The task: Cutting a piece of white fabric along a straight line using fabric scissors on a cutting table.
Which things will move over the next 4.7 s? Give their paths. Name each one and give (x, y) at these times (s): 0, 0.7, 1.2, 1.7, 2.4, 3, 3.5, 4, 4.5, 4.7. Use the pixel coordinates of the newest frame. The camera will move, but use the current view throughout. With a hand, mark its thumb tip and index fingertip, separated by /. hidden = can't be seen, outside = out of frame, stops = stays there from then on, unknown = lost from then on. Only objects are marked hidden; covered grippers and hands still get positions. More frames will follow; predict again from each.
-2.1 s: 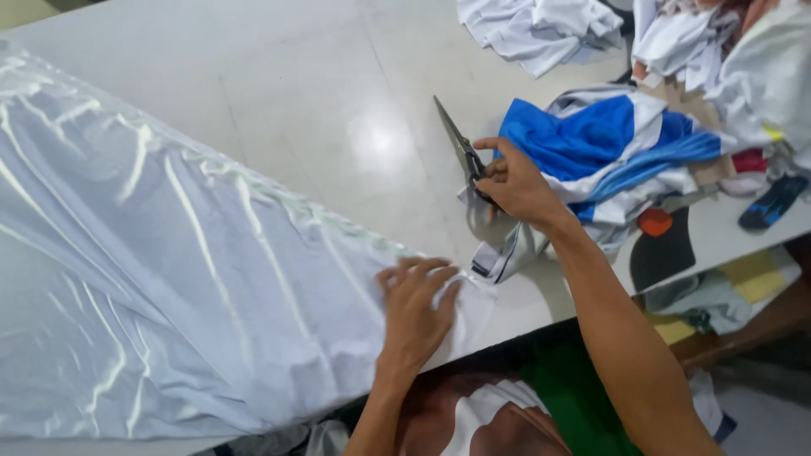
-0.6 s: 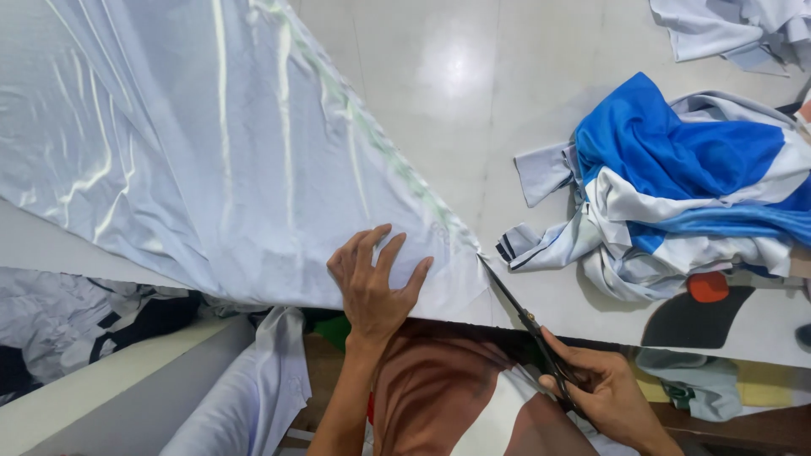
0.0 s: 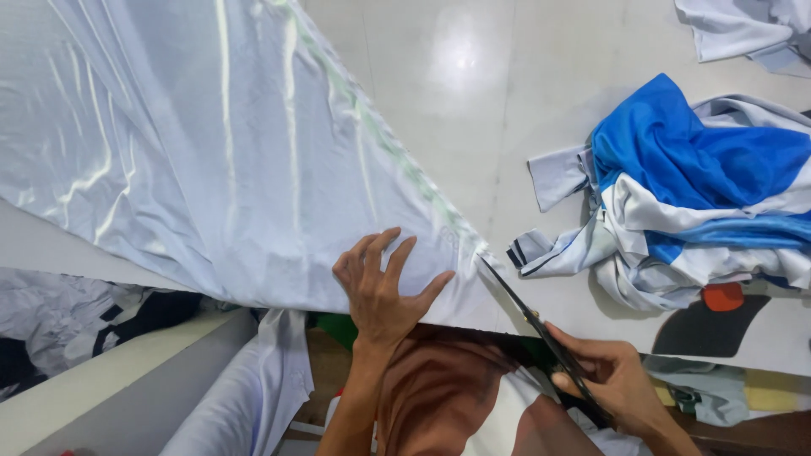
black fabric scissors: (539, 326) (513, 297) (502, 283) (489, 267) (484, 250) (465, 233) (450, 216) (435, 197) (421, 179) (412, 167)
large shiny white fabric piece: (234, 165) (235, 165) (231, 158) (228, 147) (221, 144) (207, 140) (192, 134) (186, 129) stops
right hand: (552, 377)/(547, 324) (523, 355)/(525, 300) (509, 339)/(509, 285) (493, 323)/(499, 271) (491, 306)/(492, 255) (467, 291)/(474, 239) (453, 274)/(460, 225) (439, 254)/(445, 205) (424, 233)/(432, 186) (419, 220)/(423, 177)

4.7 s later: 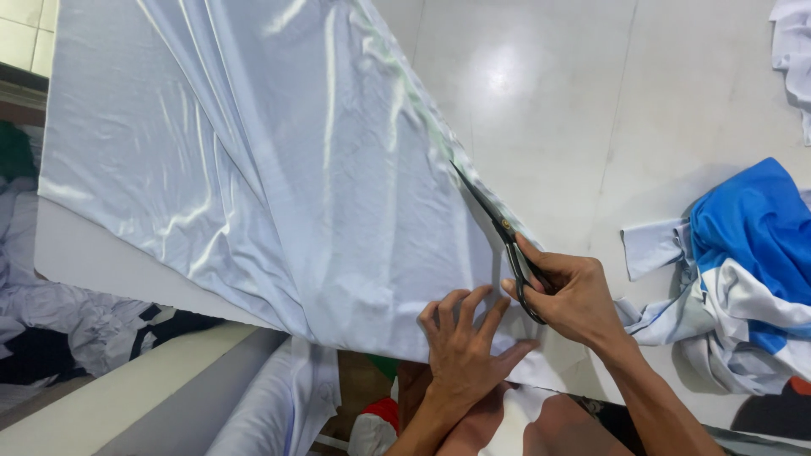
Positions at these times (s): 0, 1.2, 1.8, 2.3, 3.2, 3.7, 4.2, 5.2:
black fabric scissors: (504, 229) (475, 184) (465, 172) (450, 156) (432, 108) (419, 84) (405, 61) (399, 47)
large shiny white fabric piece: (291, 182) (284, 164) (283, 160) (280, 165) (283, 157) stops
left hand: (540, 335)/(506, 298) (507, 334)/(504, 307) (504, 335)/(503, 305) (501, 339)/(501, 310) (502, 333)/(510, 310) (508, 329)/(514, 312) stops
right hand: (510, 284)/(513, 240) (478, 237)/(481, 193) (468, 225)/(471, 181) (453, 209)/(458, 165) (437, 161)/(437, 117) (421, 132)/(420, 99) (406, 112)/(411, 77) (406, 100)/(402, 63)

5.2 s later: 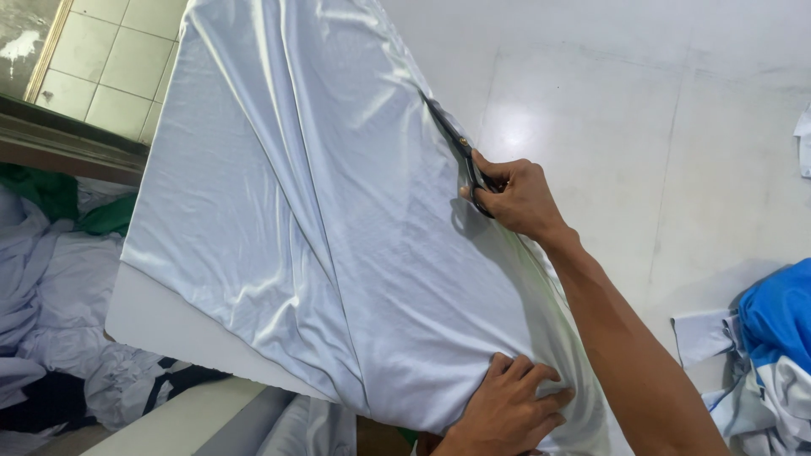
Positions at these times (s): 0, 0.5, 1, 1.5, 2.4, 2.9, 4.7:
black fabric scissors: (463, 147) (453, 135) (453, 132) (441, 116) (427, 104) (415, 86) (391, 41)
left hand: (561, 415)/(570, 394) (565, 411)/(569, 396) (565, 412)/(570, 395) (563, 416)/(567, 397) (558, 410)/(567, 399) (551, 395)/(570, 395) unknown
right hand: (467, 191)/(463, 159) (451, 179)/(455, 147) (463, 174)/(450, 147) (440, 161)/(439, 130) (426, 144)/(423, 123) (411, 124)/(411, 116) (386, 63)/(389, 51)

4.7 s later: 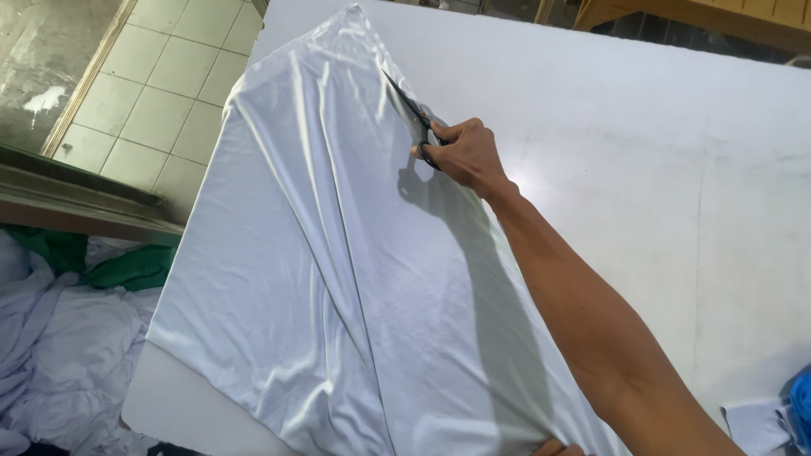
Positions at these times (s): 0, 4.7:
black fabric scissors: (424, 122) (425, 51)
right hand: (420, 141)/(422, 130) (423, 85)/(425, 51)

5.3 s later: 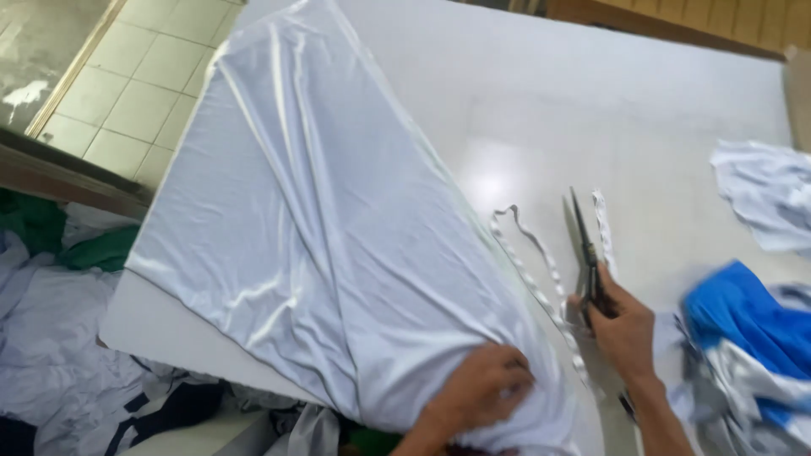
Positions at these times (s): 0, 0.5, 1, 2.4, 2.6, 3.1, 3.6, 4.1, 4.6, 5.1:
black fabric scissors: (590, 260) (631, 372) (662, 373) (649, 384) stops
large shiny white fabric piece: (336, 241) (372, 262) (376, 283) (354, 294) (352, 303) (395, 326) (370, 327) (366, 303) (345, 162) (287, 244)
left hand: (529, 381)/(532, 380) (557, 406)/(541, 385) (540, 406)/(543, 408) (348, 421)/(293, 427) (351, 424)/(346, 389) (275, 455)/(259, 447) (187, 304)/(187, 335) (284, 121)/(285, 116) outside outside
right hand: (577, 294)/(599, 257) (638, 432)/(652, 386) (667, 427)/(681, 389) outside outside outside/(485, 429) (492, 269)/(502, 255) (494, 262)/(501, 263) (717, 246)/(718, 265) (405, 372)/(405, 377)

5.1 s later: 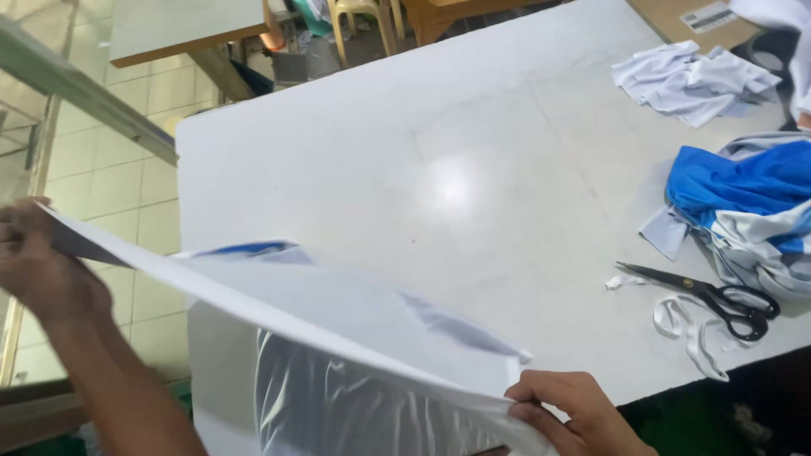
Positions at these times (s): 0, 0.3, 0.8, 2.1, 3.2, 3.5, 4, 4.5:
black fabric scissors: (701, 290) (701, 290) (701, 290) (701, 290) (693, 284) (699, 285) (702, 307) (647, 331)
large shiny white fabric piece: (348, 348) (380, 304) (381, 275) (406, 265) (430, 275) (430, 275) (430, 275) (422, 291)
thin white fabric strip: (687, 326) (687, 326) (687, 326) (687, 326) (687, 326) (763, 315) outside hidden
left hand: (45, 202)/(50, 202) (256, 145)/(250, 153) (316, 138)/(312, 146) (418, 172)/(366, 139) (659, 334)/(639, 277) (740, 364)/(698, 306) (757, 417)/(764, 395) (549, 290)/(521, 275)
right hand: (516, 397)/(517, 402) (537, 296)/(540, 306) (571, 288)/(580, 292) (580, 266)/(585, 269) (731, 321)/(712, 295) (736, 324)/(711, 278) (742, 359)/(711, 298) (680, 378)/(659, 342)

